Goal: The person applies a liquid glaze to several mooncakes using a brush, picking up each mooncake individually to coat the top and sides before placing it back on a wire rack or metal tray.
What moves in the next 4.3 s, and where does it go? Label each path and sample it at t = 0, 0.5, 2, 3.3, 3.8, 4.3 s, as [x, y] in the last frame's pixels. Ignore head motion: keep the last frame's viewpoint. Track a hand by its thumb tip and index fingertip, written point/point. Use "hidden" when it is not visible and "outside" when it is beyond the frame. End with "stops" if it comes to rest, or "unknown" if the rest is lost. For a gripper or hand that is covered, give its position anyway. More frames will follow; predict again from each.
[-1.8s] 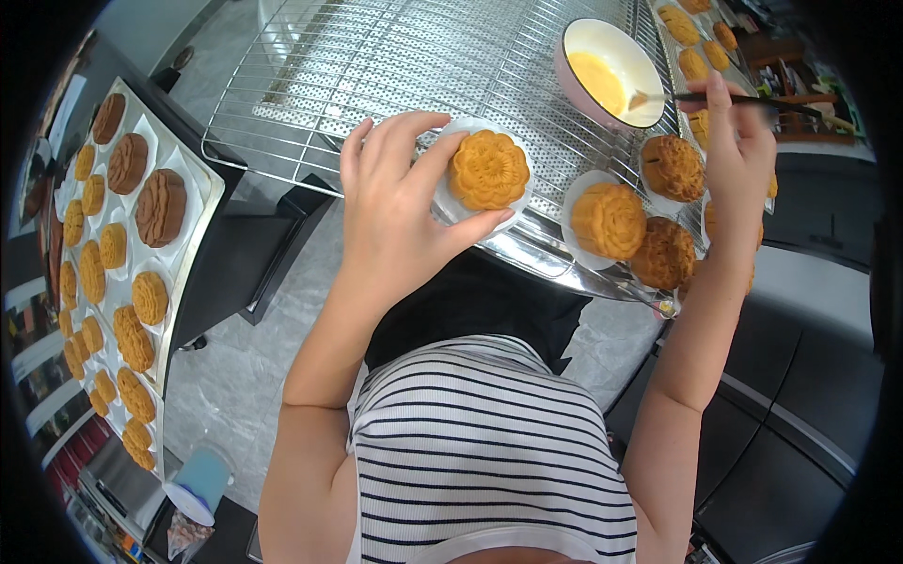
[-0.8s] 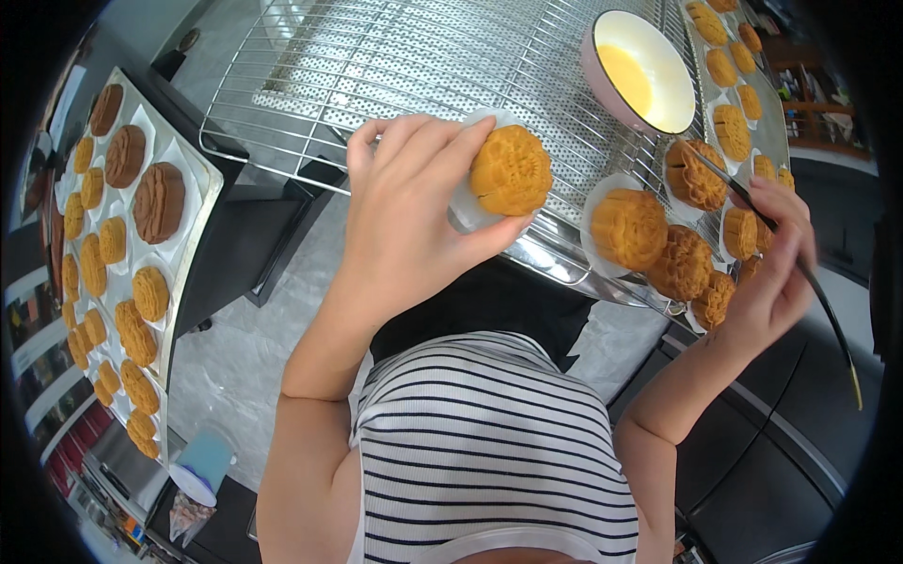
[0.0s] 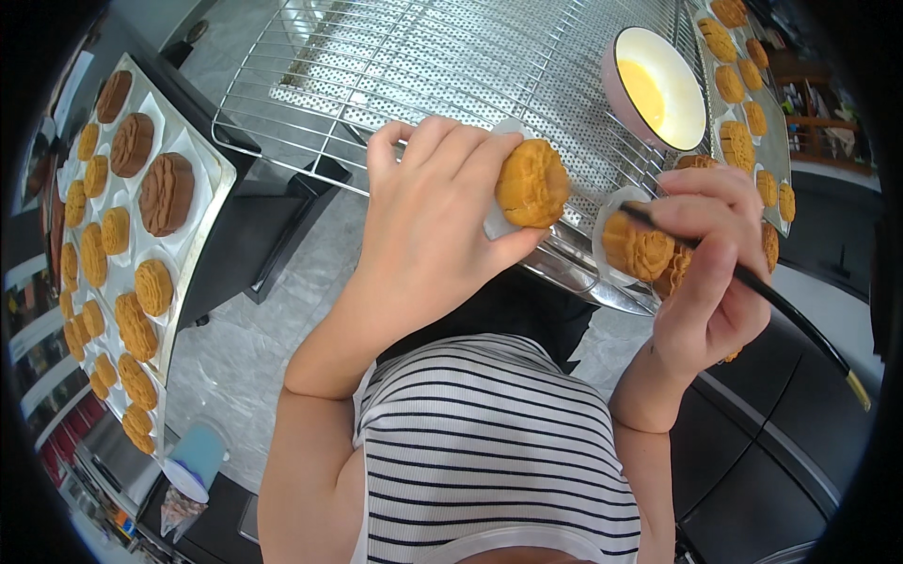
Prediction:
black-handled glazing brush: [741, 274] [714, 169] [756, 133] [684, 298] [672, 309] [665, 291]
golden flower mooncake on paper liner: [532, 183] [517, 190] [500, 184] [491, 180] [502, 184] [511, 184]
left hand: [528, 231]/[520, 140] [506, 237]/[506, 148] [497, 228]/[465, 157] [480, 222]/[462, 158] [490, 227]/[468, 158] [499, 228]/[477, 158]
right hand: [673, 231]/[643, 221] [679, 137]/[638, 147] [720, 109]/[709, 121] [630, 248]/[629, 233] [615, 259]/[611, 249] [610, 248]/[603, 235]

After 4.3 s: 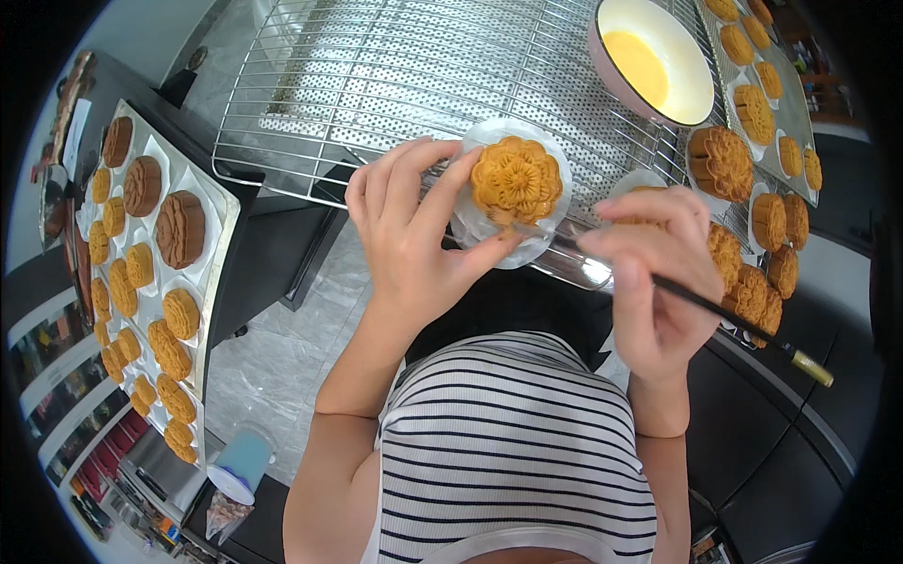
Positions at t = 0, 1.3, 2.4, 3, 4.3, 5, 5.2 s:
black-handled glazing brush: [680, 292] [675, 292] [708, 266] [701, 310] [735, 233] [643, 334] [724, 258]
right hand: [618, 247]/[608, 232] [588, 219]/[575, 212] [643, 218]/[638, 206] [626, 262]/[614, 248] [628, 190]/[621, 185] [564, 279]/[569, 268] [628, 211]/[630, 208]

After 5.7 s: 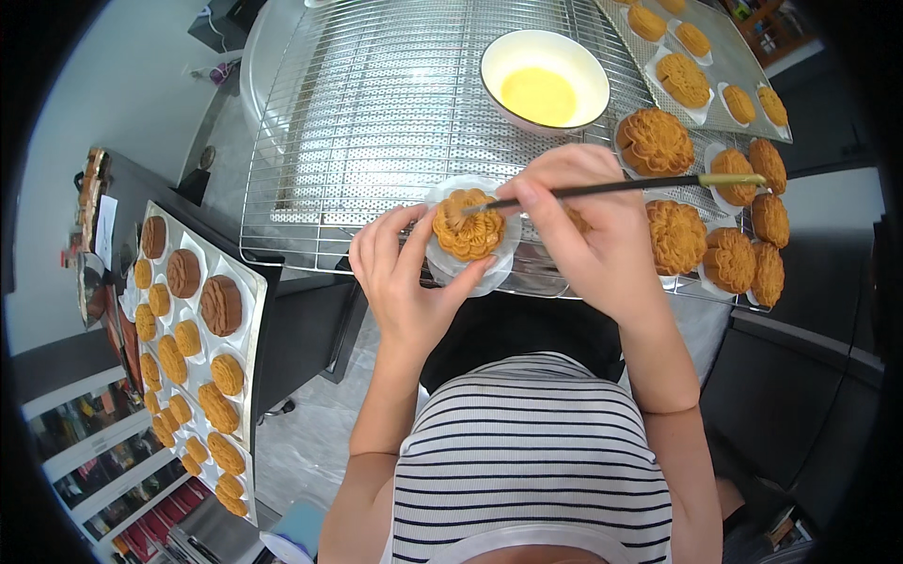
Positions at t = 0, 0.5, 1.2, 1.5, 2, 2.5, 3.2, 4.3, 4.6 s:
black-handled glazing brush: [607, 188] [645, 262] [795, 289] [798, 328] [793, 350] [795, 336] [801, 157] [729, 81] [744, 153]
golden flower mooncake on paper liner: [467, 224] [472, 223] [431, 105] [731, 22] [727, 55] stops
golden flower mooncake on paper liner: hidden outside outside outside outside outside outside [461, 236] [464, 236]
left hand: [479, 259]/[436, 214] [486, 256]/[428, 188] [430, 140]/[379, 80] [687, 41]/outside [718, 76]/[693, 41] outside outside [482, 290]/[440, 189] [482, 279]/[439, 191]
right hand: [532, 181]/[534, 187] [556, 250]/[555, 241] [804, 289]/[784, 265] [806, 328]/[793, 308] [801, 360]/[793, 341] [809, 354]/[797, 334] [816, 153]/[784, 141] [703, 62]/[676, 77] [710, 121]/[676, 124]

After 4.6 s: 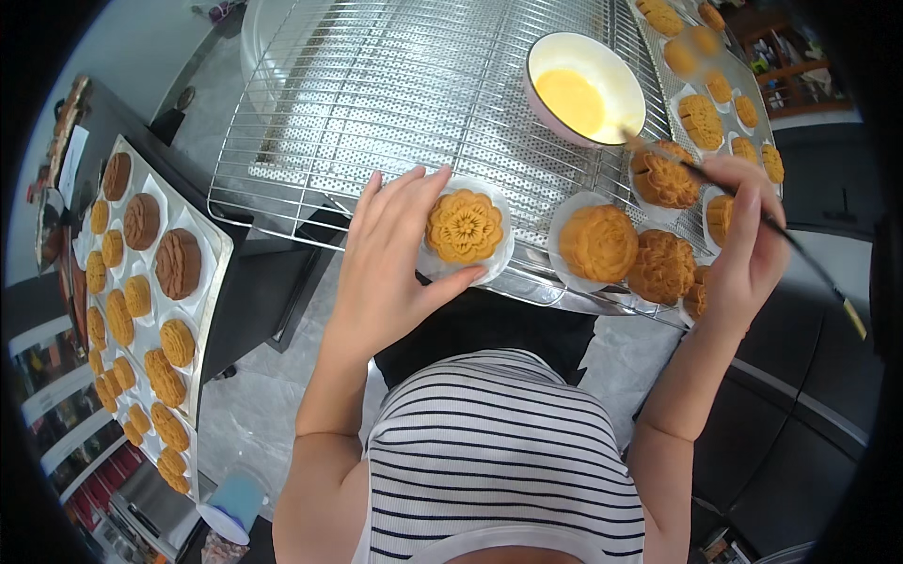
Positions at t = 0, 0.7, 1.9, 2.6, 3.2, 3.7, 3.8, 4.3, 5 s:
black-handled glazing brush: [759, 213] [616, 316] [617, 179] [610, 290] [638, 275] [604, 243] [640, 202] [606, 300] [623, 333]
left hand: [470, 274]/[448, 174] [458, 265]/[438, 193] stops
right hand: [738, 177]/[702, 168] [532, 285]/[533, 277] [547, 172]/[533, 184] [528, 249]/[523, 241] [554, 251]/[558, 245] [501, 238]/[501, 234] [540, 176]/[536, 176] [524, 261]/[511, 258] [532, 288]/[542, 282]

